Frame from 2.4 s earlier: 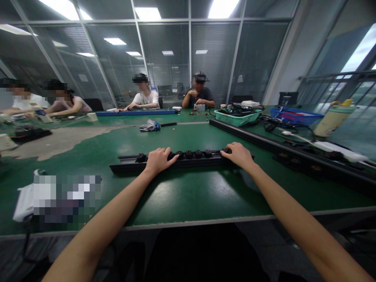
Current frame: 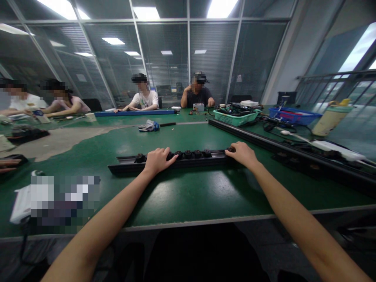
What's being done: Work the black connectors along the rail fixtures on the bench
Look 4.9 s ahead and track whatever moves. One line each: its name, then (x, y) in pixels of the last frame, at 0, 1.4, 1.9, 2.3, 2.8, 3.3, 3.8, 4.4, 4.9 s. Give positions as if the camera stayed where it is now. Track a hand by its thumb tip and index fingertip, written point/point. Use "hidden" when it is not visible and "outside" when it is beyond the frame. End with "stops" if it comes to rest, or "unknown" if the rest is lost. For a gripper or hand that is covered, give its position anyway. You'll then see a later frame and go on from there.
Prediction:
black connector: (231, 150) (233, 149) (235, 150) (236, 149) (237, 149) (237, 149) (237, 149) (238, 149) (241, 148)
right hand: (226, 151)/(231, 152) (228, 151)/(233, 152) (229, 150)/(234, 152) (230, 150)/(235, 152) (231, 150)/(236, 152) (231, 150)/(236, 152) (232, 150)/(237, 152) (232, 150)/(238, 150) (235, 150)/(240, 149)

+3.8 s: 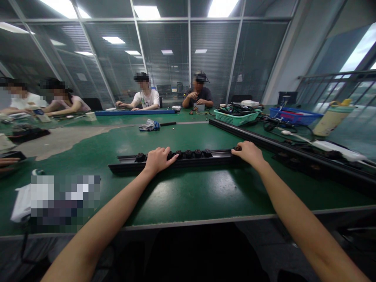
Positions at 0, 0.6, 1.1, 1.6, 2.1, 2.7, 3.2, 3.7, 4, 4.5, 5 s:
black connector: (238, 149) (239, 148) (241, 148) (243, 148) (244, 148) (248, 147) (253, 147) (254, 148) (262, 151) (263, 153) (261, 146)
right hand: (232, 150)/(237, 151) (233, 150)/(238, 150) (235, 150)/(241, 149) (236, 149)/(242, 149) (238, 149)/(244, 149) (242, 149)/(247, 150) (246, 149)/(252, 150) (250, 149)/(256, 150) (257, 150)/(264, 152) (258, 153)/(267, 151) (258, 138)/(260, 137)

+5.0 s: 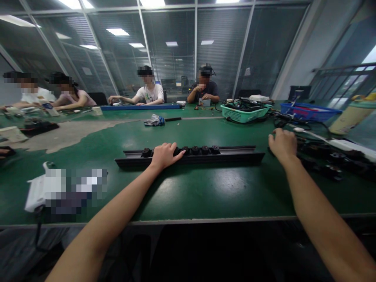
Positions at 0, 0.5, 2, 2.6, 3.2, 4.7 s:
black connector: (215, 150) (216, 149) (222, 148) (226, 148) (226, 147) (229, 148)
right hand: (270, 135)/(273, 134) (213, 151)/(215, 150) (217, 149)/(220, 148) (221, 149)/(224, 147) (221, 148)/(224, 148) (225, 149)/(228, 148)

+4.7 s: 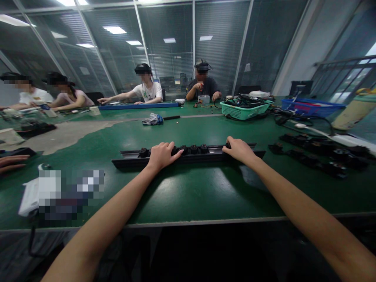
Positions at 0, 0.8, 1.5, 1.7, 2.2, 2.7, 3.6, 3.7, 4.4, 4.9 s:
black connector: (228, 146) (231, 145) (234, 144) (237, 144) (240, 144) (240, 145) (245, 145) (245, 144) (249, 144) (253, 143)
right hand: (224, 147)/(227, 146) (227, 147)/(229, 146) (230, 147)/(232, 145) (233, 147)/(236, 145) (235, 147)/(238, 145) (235, 147)/(236, 145) (239, 147)/(244, 145) (239, 146)/(245, 145) (243, 145)/(249, 145) (247, 146)/(253, 144)

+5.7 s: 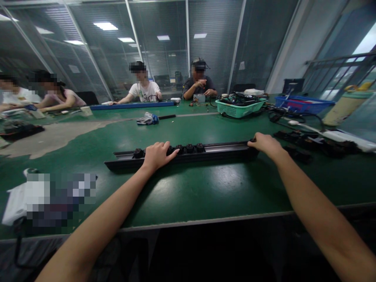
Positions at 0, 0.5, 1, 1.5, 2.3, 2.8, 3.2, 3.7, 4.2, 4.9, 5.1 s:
black connector: (253, 141) (264, 143) (264, 141) (276, 138) stops
right hand: (248, 143)/(254, 142) (260, 143)/(267, 143) (260, 144)/(265, 141) (276, 139)/(278, 136) (196, 151)/(199, 149) (196, 150)/(203, 149) (197, 149)/(202, 149) (199, 148)/(203, 149) (199, 149)/(206, 150) stops

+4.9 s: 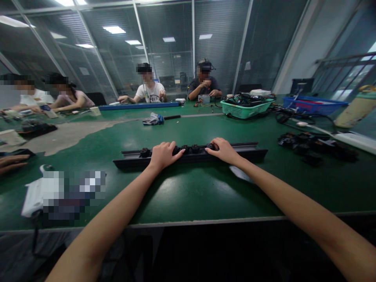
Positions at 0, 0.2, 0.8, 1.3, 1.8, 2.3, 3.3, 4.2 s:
black connector: (211, 146) (211, 146) (212, 146) (213, 146) (215, 146) (216, 146) (220, 145) (223, 147)
right hand: (206, 149)/(213, 149) (206, 149)/(213, 149) (207, 149)/(214, 149) (208, 149)/(214, 148) (209, 149)/(214, 148) (210, 149)/(215, 148) (214, 149)/(219, 147) (216, 149)/(223, 148)

